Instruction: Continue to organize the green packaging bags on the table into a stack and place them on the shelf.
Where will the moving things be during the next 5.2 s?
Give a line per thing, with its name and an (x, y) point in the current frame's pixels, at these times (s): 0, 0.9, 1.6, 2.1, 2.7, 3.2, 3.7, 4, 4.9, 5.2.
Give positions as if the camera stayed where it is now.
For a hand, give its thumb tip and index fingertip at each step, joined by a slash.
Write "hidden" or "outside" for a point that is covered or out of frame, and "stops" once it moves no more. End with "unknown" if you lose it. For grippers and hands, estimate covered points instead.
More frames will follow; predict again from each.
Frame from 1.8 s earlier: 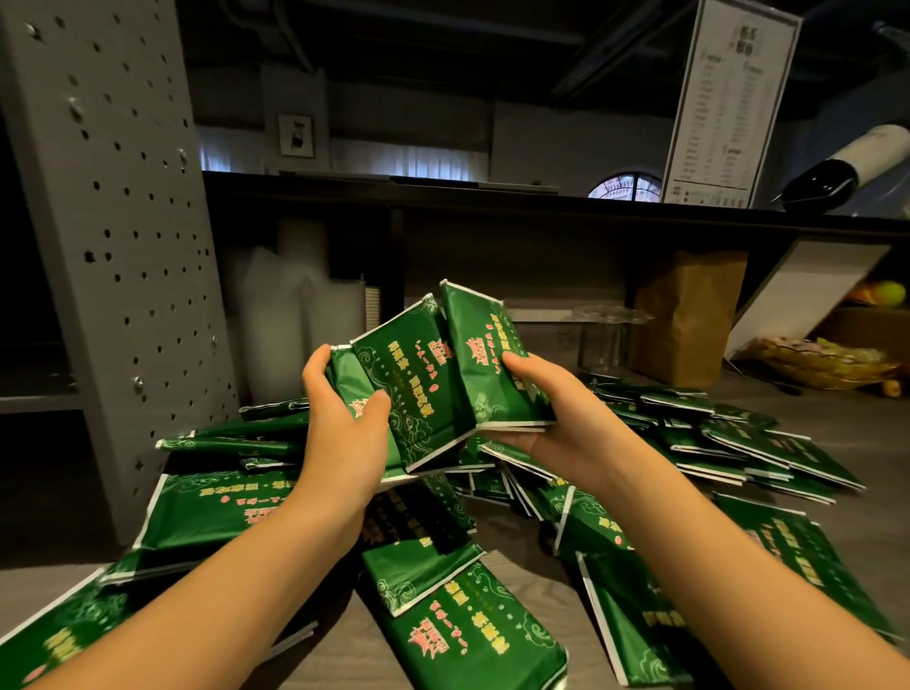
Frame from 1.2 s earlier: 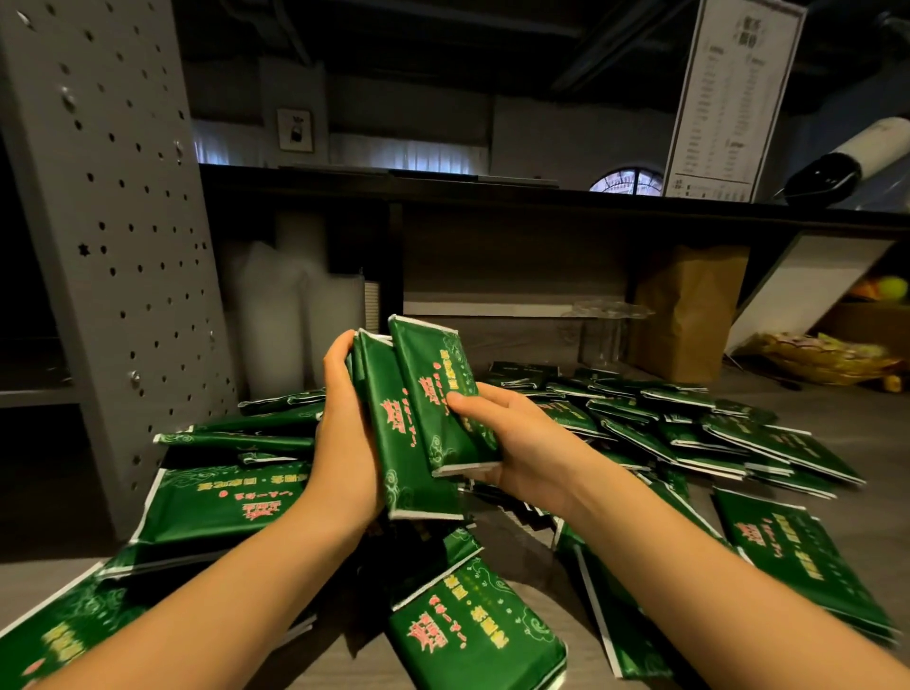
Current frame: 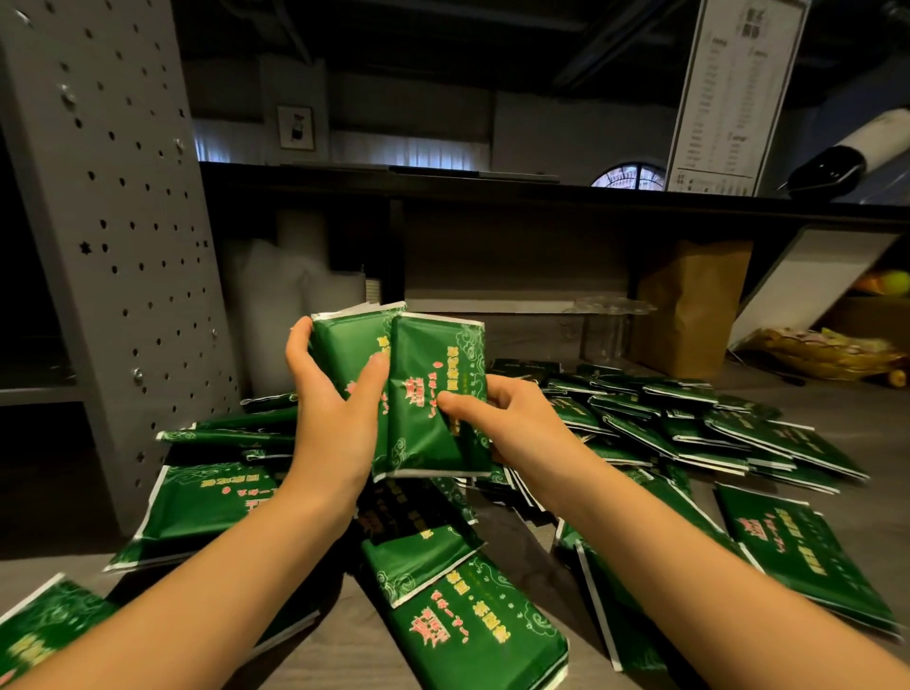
stack of green packaging bags: (355, 370) (403, 399) (418, 407) (408, 399) (384, 404) (422, 405) (409, 407) (403, 410) (432, 422) (429, 425)
green packaging bag: (438, 394) (412, 402) (423, 408) (410, 400) hidden hidden hidden hidden hidden hidden
green packaging bag: hidden (565, 412) (547, 422) (538, 414) (440, 392) (425, 401) (411, 405) (401, 409) hidden hidden
green packaging bag: hidden hidden (525, 448) (525, 448) (525, 448) (525, 448) (533, 419) (479, 365) (444, 416) (443, 419)
left hand: (374, 348)/(319, 304) (414, 366)/(379, 331) (408, 373)/(365, 321) (392, 364)/(351, 315) (383, 349)/(351, 316) (414, 366)/(360, 320) (390, 382)/(373, 344) (396, 388)/(363, 333) (434, 382)/(366, 327) (438, 390)/(371, 325)
right hand: (436, 398)/(427, 398) (420, 389)/(424, 333) (532, 410)/(535, 414) (525, 413)/(541, 347) (445, 366)/(438, 331) (491, 375)/(480, 342) (519, 381)/(527, 376) (494, 338)/(479, 326) (529, 382)/(524, 362) (549, 438)/(561, 394)

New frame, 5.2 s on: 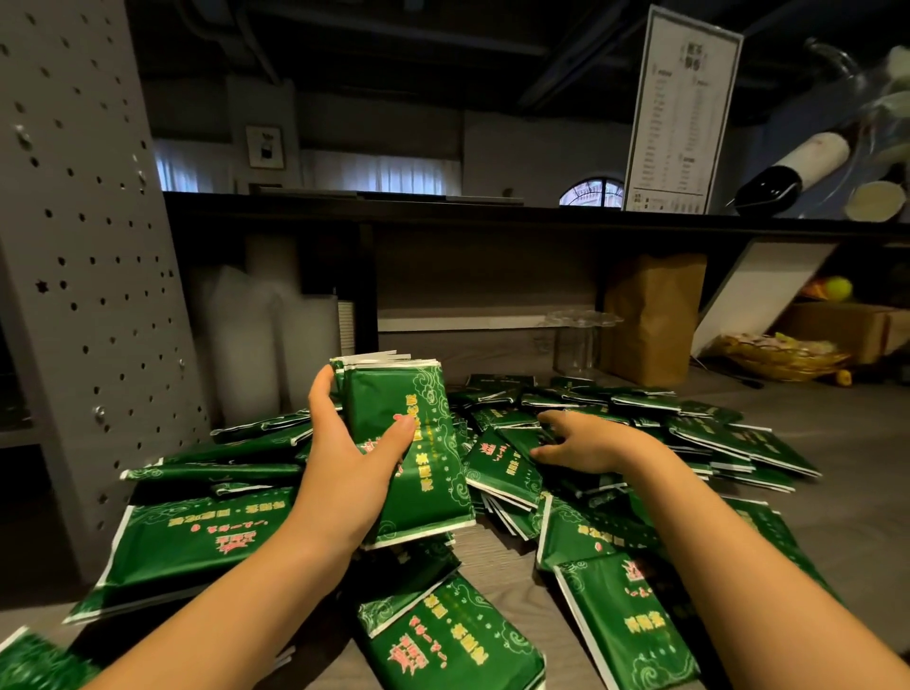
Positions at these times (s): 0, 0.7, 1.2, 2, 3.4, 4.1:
stack of green packaging bags: (404, 448) (396, 442) (393, 440) (391, 437) (438, 474) (441, 477)
green packaging bag: (547, 448) (518, 405) (415, 432) (394, 438) hidden hidden
green packaging bag: (502, 469) (502, 469) (495, 474) (489, 479) (441, 477) (444, 479)
green packaging bag: (628, 615) (628, 615) (628, 615) (628, 615) (628, 615) (637, 564)
left hand: (411, 413)/(342, 351) (392, 407)/(339, 354) (356, 383)/(339, 353) (387, 393)/(322, 352) (459, 428)/(388, 369) (449, 433)/(395, 381)
right hand: (524, 453)/(535, 408) (507, 385)/(510, 354) (405, 400)/(410, 348) (472, 466)/(500, 396) (512, 398)/(480, 375) (605, 567)/(580, 496)

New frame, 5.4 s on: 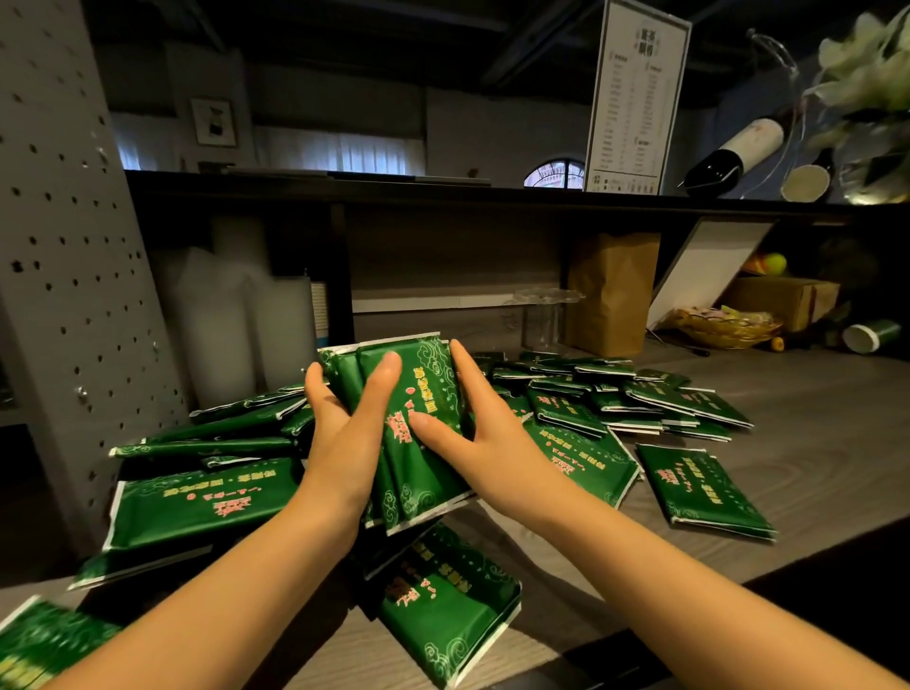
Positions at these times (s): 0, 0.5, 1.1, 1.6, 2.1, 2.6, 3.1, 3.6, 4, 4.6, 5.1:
stack of green packaging bags: (398, 431) (417, 434) (418, 423) (382, 430) (410, 435) (415, 435) (413, 433) (413, 432) (400, 443) (437, 418) (505, 403)
green packaging bag: (586, 462) (586, 462) (542, 431) (427, 405) (397, 436) (406, 432) (400, 432) (397, 429) hidden hidden hidden
green packaging bag: (566, 413) (566, 413) (566, 413) (566, 413) (566, 413) (556, 414) (543, 437) (549, 400) (467, 427) (446, 418) (518, 405)
left hand: (412, 356)/(342, 345) (416, 386)/(368, 356) (408, 371)/(350, 336) (396, 372)/(367, 346) (437, 392)/(376, 337) (422, 388)/(352, 333) (417, 386)/(349, 334) (429, 386)/(352, 334) (411, 355)/(360, 349) (462, 373)/(370, 298) (539, 368)/(484, 321)
right hand: (410, 416)/(445, 334) (520, 412)/(511, 392) (534, 420)/(528, 393) (440, 399)/(433, 354) (427, 404)/(443, 339) (550, 408)/(563, 422) (517, 442)/(538, 400) (547, 380)/(568, 315) (468, 401)/(475, 319) (446, 389)/(470, 327) (522, 410)/(529, 312)

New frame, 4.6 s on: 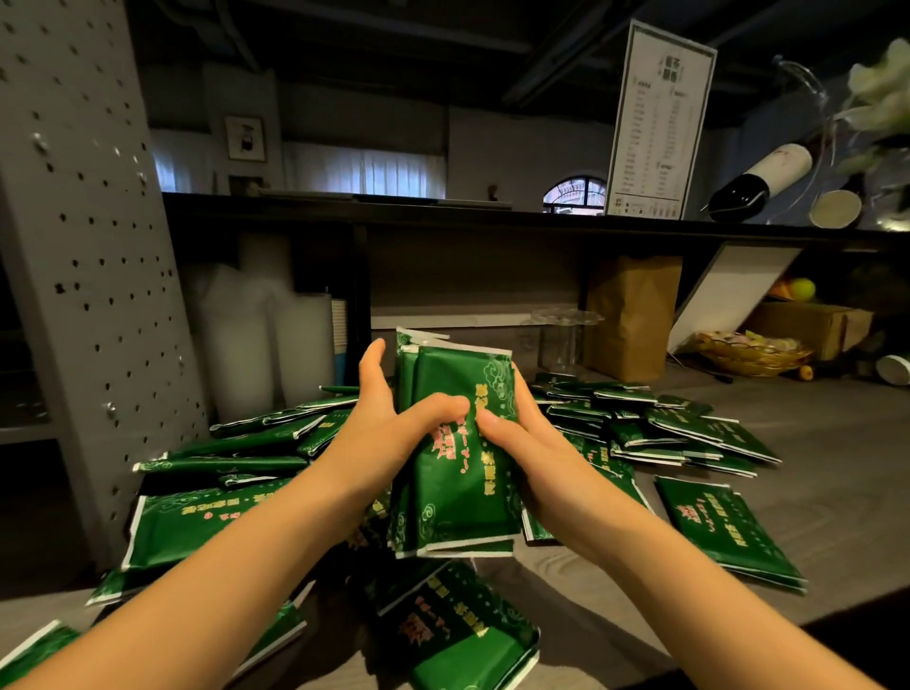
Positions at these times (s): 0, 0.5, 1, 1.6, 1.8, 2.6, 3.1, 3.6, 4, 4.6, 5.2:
stack of green packaging bags: (452, 445) (515, 433) (591, 509) (615, 524) (612, 513) (558, 492) (283, 491) outside outside outside outside
green packaging bag: (462, 448) (531, 439) (615, 565) (654, 592) (648, 588) (603, 570) (180, 603) outside outside outside hidden
left hand: (479, 403)/(389, 322) (558, 403)/(502, 349) (639, 510)/(563, 408) (752, 585)/(553, 412) (705, 557)/(554, 420) (636, 492)/(536, 411) (198, 592)/(126, 400) outside outside outside outside
right hand: (462, 417)/(488, 353) (539, 444)/(548, 341) (612, 561)/(674, 377) (653, 592)/(675, 411) (613, 578)/(674, 423) (567, 542)/(579, 352) (183, 493)/(227, 382) outside outside outside outside

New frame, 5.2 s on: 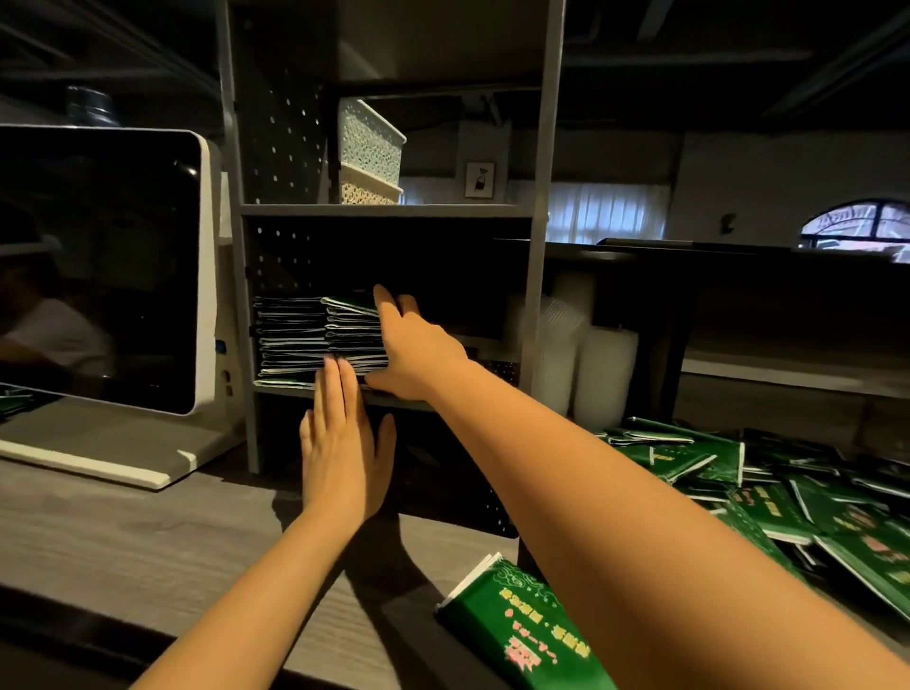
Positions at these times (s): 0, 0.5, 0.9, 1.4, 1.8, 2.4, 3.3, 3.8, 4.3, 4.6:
stack of green packaging bags: hidden hidden hidden (719, 469) (718, 472) (781, 439) (663, 440) (662, 442) (671, 445) (687, 462)
green packaging bag: outside outside outside outside outside outside outside (881, 596) outside (904, 484)
left hand: (372, 416)/(326, 354) (491, 444)/(475, 385) (654, 487)/(648, 434) (707, 482)/(686, 441) (701, 475)/(686, 441) (724, 454)/(709, 420) (650, 416)/(646, 391) (648, 419)/(635, 368) (666, 422)/(644, 359) (713, 420)/(685, 375)
right hand: (371, 374)/(379, 283) (496, 406)/(479, 384) (700, 457)/(676, 453) (727, 482)/(705, 456) (702, 479)/(718, 467) (793, 430)/(798, 424) (734, 489)/(725, 485) (756, 577)/(719, 500) (797, 420)/(792, 377) (753, 434)/(768, 382)

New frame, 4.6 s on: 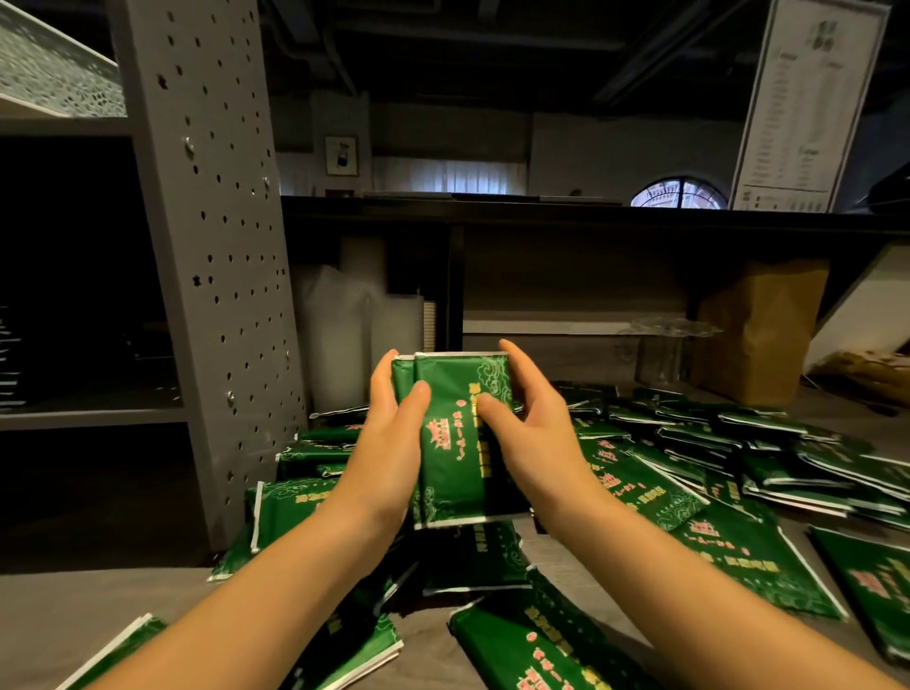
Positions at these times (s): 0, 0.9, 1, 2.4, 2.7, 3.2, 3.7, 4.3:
stack of green packaging bags: (408, 434) (468, 458) (467, 458) (465, 445) (456, 442) (455, 445) (450, 442) (429, 443)
green packaging bag: (466, 438) (473, 455) (472, 456) hidden hidden hidden hidden hidden
green packaging bag: (640, 487) (628, 506) (628, 503) (481, 444) (469, 442) (467, 446) (457, 442) hidden
green packaging bag: hidden hidden hidden hidden (602, 465) (593, 439) (567, 396) (474, 436)
left hand: (427, 382)/(408, 334) (460, 436)/(439, 373) (457, 435)/(445, 385) (461, 427)/(437, 368) (452, 424)/(427, 365) (453, 427)/(425, 368) (447, 425)/(417, 370) (445, 403)/(423, 368)
right hand: (475, 390)/(494, 331) (633, 506)/(642, 455) (633, 508)/(641, 455) (533, 376)/(516, 351) (585, 451)/(579, 420) (578, 449)/(586, 458) (550, 371)/(551, 356) (472, 408)/(470, 371)

